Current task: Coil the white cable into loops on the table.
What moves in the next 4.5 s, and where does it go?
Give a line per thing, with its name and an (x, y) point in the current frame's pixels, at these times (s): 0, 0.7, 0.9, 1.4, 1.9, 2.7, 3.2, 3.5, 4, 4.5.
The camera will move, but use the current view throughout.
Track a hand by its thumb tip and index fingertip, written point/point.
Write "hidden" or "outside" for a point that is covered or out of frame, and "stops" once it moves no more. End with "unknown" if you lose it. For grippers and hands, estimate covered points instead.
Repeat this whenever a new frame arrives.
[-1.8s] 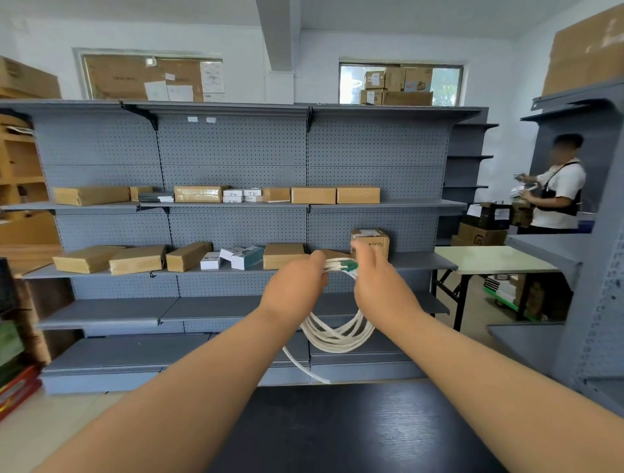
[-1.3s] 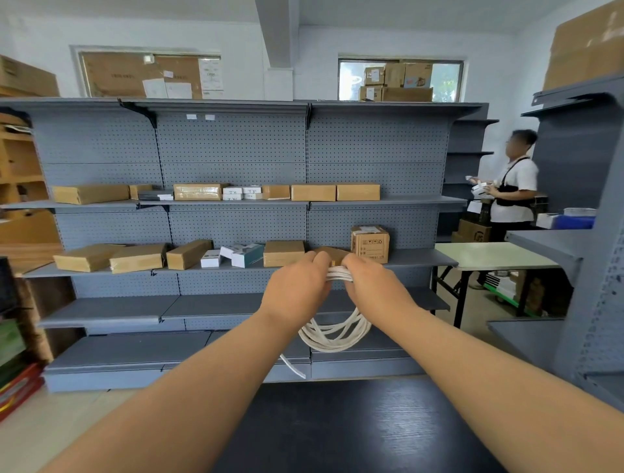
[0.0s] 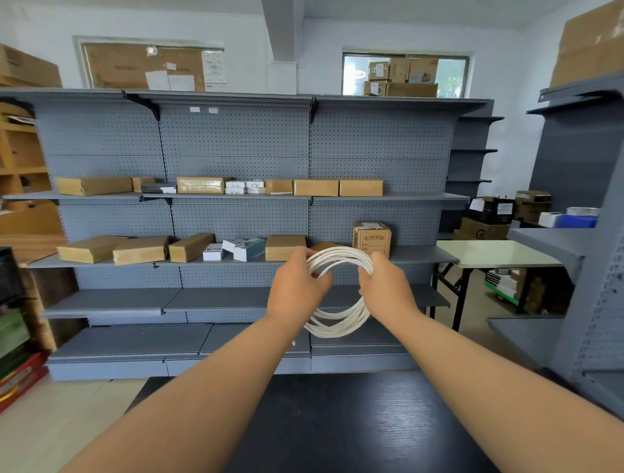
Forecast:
white cable with green connector: (337, 293) (332, 296) (330, 295) (316, 308) (309, 319) (350, 315) (352, 305) (339, 304) (343, 335) (318, 348)
left hand: (326, 269)/(317, 257) (320, 271)/(318, 260) (309, 270)/(310, 262) (306, 277)/(313, 261) (305, 290)/(307, 274) (359, 366)/(351, 266) (344, 338)/(335, 271) (333, 311)/(325, 290) (327, 332)/(330, 323) (297, 345)/(300, 338)
right hand: (361, 266)/(362, 270) (355, 267)/(354, 271) (353, 272)/(350, 271) (342, 280)/(339, 280) (335, 290)/(329, 292) (366, 292)/(357, 291) (368, 288)/(359, 282) (350, 309)/(357, 280) (355, 342)/(349, 321) (326, 352)/(321, 323)

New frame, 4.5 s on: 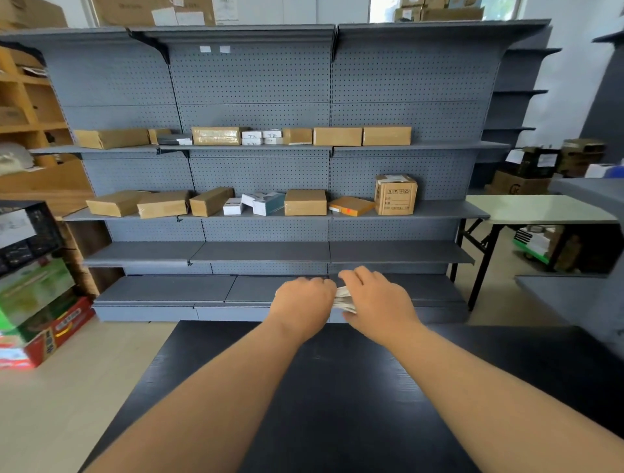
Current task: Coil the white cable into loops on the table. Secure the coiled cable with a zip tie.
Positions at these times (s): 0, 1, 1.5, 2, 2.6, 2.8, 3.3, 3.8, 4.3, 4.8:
white cable with green connector: (339, 298) (323, 339) (413, 374) (472, 407) (471, 448) (470, 449) (452, 437) (439, 425) (447, 428) (453, 438)
white zip tie: hidden (532, 457) (532, 457) (532, 457) outside outside (523, 456) (466, 448) (448, 448) (447, 448)
left hand: (317, 294)/(321, 288) (306, 337)/(304, 328) (383, 389)/(385, 371) (460, 401)/(457, 390) (462, 452)/(454, 437) (463, 454)/(453, 438) (446, 442)/(436, 425) (430, 428)/(422, 421) (441, 431)/(431, 422) (434, 439)/(436, 427)
right hand: (347, 303)/(343, 274) (345, 342)/(342, 333) (439, 428)/(437, 400) (524, 454)/(527, 401) outside outside outside (477, 462)/(473, 454) (456, 463)/(461, 459) (454, 462)/(463, 463)

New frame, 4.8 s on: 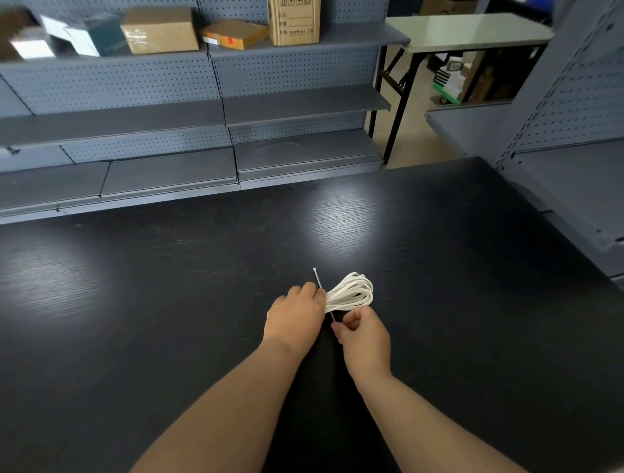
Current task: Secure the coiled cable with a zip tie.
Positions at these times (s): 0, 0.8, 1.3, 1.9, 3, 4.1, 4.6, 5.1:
white cable with green connector: (336, 296) (336, 296) (330, 301) (330, 308) (331, 308) (328, 309) stops
left hand: (316, 302)/(321, 289) (316, 302)/(319, 293) (317, 301)/(320, 290) (325, 315)/(321, 288) (326, 299)/(321, 279) (315, 277)/(314, 288) (319, 279)/(314, 277) (318, 278)/(319, 278)
right hand: (335, 320)/(342, 321) (336, 336)/(327, 321) (335, 288)/(330, 282) (334, 292)/(328, 294) (334, 293)/(330, 282) (334, 296)/(333, 285) (333, 280)/(329, 280) (331, 277)/(323, 283)

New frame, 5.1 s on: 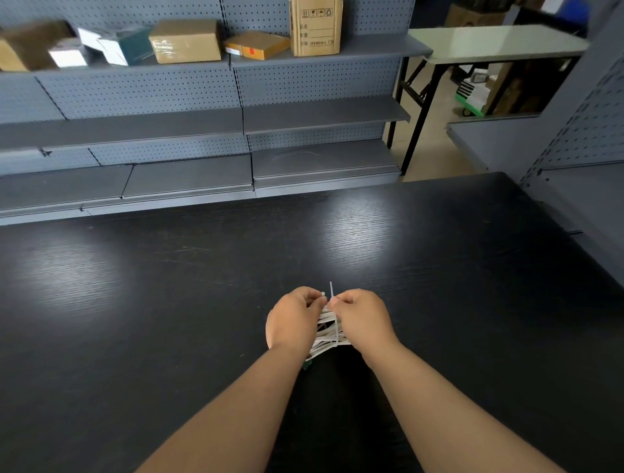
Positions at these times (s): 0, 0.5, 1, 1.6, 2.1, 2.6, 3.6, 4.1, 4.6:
left hand: (321, 294)/(322, 294) (324, 299)/(325, 299) (321, 296)/(320, 299) (321, 298)/(326, 299) (324, 301)/(329, 303) (315, 313)/(329, 304) (339, 335)/(328, 303) stops
right hand: (334, 294)/(327, 300) (334, 297)/(328, 307) (331, 301)/(329, 315) (332, 314)/(333, 317) (330, 311)/(331, 320) (329, 303)/(332, 322) (330, 293)/(332, 309) (323, 297)/(335, 306) (328, 286)/(332, 289)

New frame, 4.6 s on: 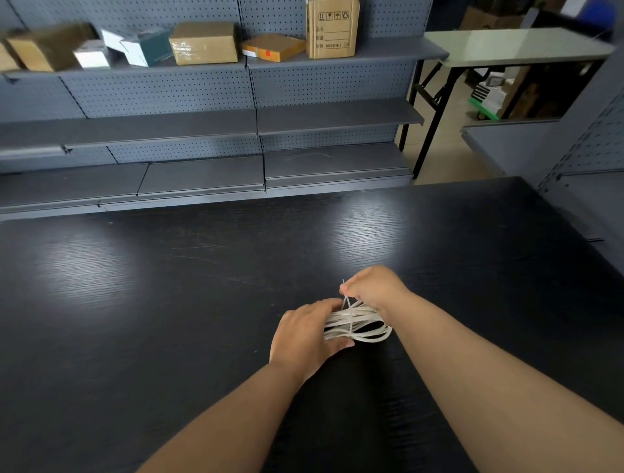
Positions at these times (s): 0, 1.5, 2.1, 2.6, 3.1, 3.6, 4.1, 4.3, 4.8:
white zip tie: (348, 308) (349, 302) (344, 298) (338, 297) (340, 300) (341, 306) (342, 308) (342, 306) (344, 303)
left hand: (353, 336)/(345, 297) (353, 337)/(349, 301) (354, 337)/(347, 307) (351, 335)/(347, 311) (350, 334)/(343, 318) stops
right hand: (342, 286)/(346, 289) (342, 276)/(339, 278) (339, 269)/(338, 276) (332, 272)/(331, 276) (337, 278)/(330, 277) (336, 286)/(331, 284) (338, 287)/(331, 280) (341, 283)/(333, 278) (345, 274)/(338, 269)

